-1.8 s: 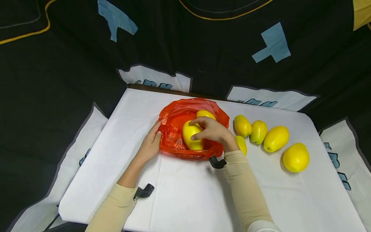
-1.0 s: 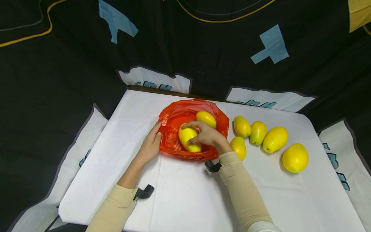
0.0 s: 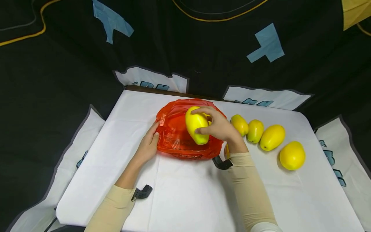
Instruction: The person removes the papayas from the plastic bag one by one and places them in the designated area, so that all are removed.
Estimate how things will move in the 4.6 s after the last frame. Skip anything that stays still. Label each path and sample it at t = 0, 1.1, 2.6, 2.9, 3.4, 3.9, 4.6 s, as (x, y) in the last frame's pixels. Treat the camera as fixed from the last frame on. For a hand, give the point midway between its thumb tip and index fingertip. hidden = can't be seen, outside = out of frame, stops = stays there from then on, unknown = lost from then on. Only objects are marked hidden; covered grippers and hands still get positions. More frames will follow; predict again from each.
large yellow papaya with green tip: (197, 126) (250, 115) (263, 149) (261, 156) (259, 159) (260, 159) (263, 160)
right hand: (190, 122) (237, 111) (251, 143) (250, 149) (248, 153) (247, 151) (255, 140)

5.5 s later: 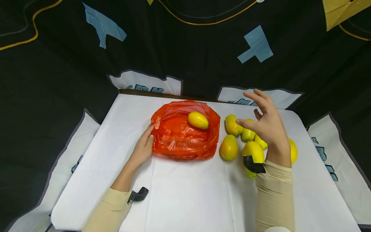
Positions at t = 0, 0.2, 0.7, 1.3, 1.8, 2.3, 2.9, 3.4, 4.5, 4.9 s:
small yellow papaya: (198, 121) (198, 121) (198, 121) (197, 120) (196, 118) (190, 123) (189, 124) (190, 113) (247, 98) (269, 110)
right hand: (236, 108) (229, 104) (204, 102) (184, 113) (184, 117) (181, 123) (181, 123) (182, 113) (240, 99) (263, 110)

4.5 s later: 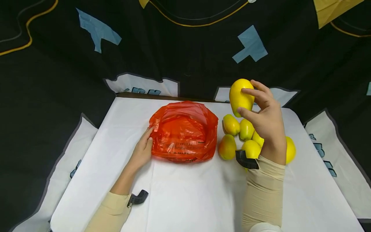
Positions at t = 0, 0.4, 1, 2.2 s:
small yellow papaya: (242, 97) (265, 108) (275, 134) (271, 170)
right hand: (235, 99) (258, 109) (269, 132) (263, 167)

